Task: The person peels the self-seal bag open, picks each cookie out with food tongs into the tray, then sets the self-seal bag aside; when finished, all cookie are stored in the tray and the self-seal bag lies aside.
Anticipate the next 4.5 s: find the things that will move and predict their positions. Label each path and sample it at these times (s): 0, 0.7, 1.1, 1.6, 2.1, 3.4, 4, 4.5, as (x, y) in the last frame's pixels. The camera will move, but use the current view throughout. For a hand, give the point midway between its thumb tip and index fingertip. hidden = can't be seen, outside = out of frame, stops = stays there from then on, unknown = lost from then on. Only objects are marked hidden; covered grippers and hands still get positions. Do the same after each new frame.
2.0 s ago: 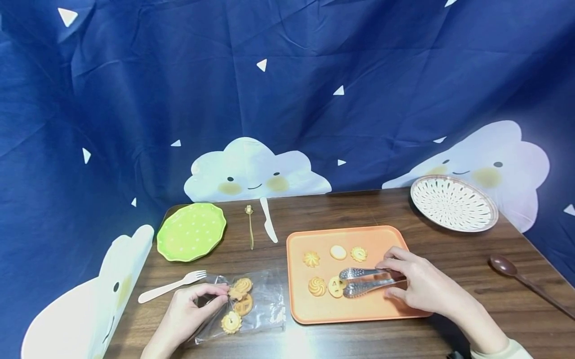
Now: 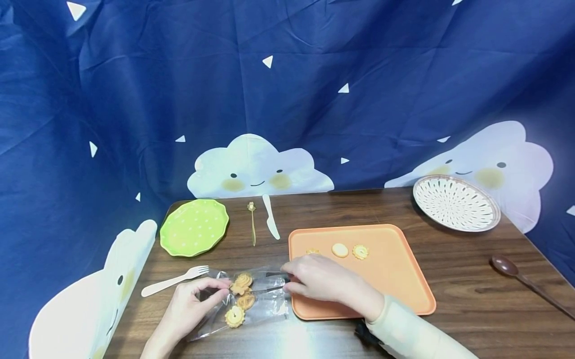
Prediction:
metal food tongs: (271, 282) (265, 280) (272, 274) (304, 268) (372, 270) (366, 277) (295, 282) (270, 288)
round swirl cookie: (244, 280) (243, 281) (252, 275) (285, 267) (353, 266) (363, 278) stops
right hand: (295, 283) (287, 283) (292, 279) (325, 274) (390, 273) (381, 275) (314, 281) (285, 287)

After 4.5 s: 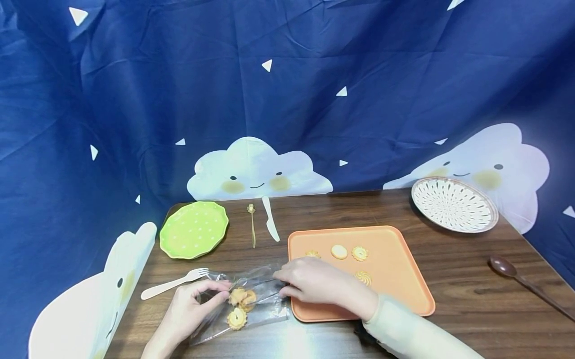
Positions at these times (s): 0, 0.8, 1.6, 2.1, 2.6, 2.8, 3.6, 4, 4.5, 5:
metal food tongs: (270, 289) (257, 284) (300, 271) (378, 260) (409, 264) (414, 261) (417, 253) (367, 253) (304, 277) (275, 284)
flower-shaped ridged cookie: (237, 296) (239, 290) (279, 273) (358, 254) (382, 259) (388, 257) stops
right hand: (285, 288) (279, 285) (322, 274) (395, 264) (428, 268) (432, 266) (430, 259) (384, 258) (323, 272) (298, 282)

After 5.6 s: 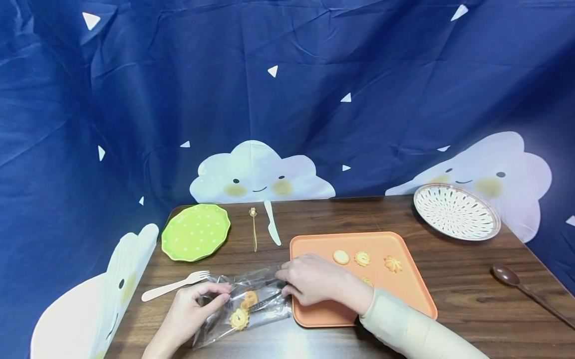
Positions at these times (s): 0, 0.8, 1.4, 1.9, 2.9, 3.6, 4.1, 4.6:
metal food tongs: (267, 293) (305, 278) (389, 274) (419, 288) (380, 280) (290, 294) (264, 309) (263, 309)
pretzel-shaped cookie: (250, 300) (280, 286) (360, 277) (388, 285) stops
right hand: (291, 288) (323, 273) (409, 275) (436, 291) (397, 279) (309, 291) (287, 304) (286, 304)

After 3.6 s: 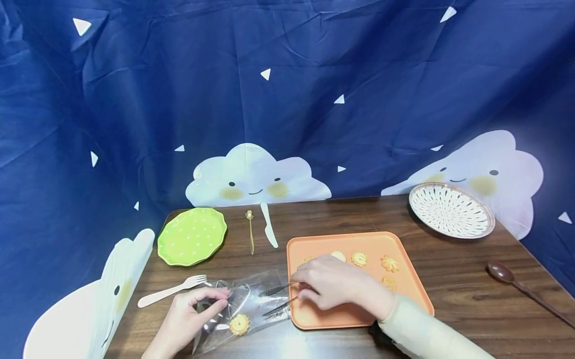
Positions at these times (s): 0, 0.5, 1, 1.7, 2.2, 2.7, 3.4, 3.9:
metal food tongs: (287, 296) (261, 311) (260, 311) (314, 270) (337, 244) (341, 245) (368, 244) (437, 261)
pale scalloped ring cookie: (239, 324) (239, 324) (239, 322) (289, 273) (314, 247) stops
right hand: (306, 292) (284, 306) (283, 306) (332, 267) (351, 249) (353, 246) (383, 252) (454, 265)

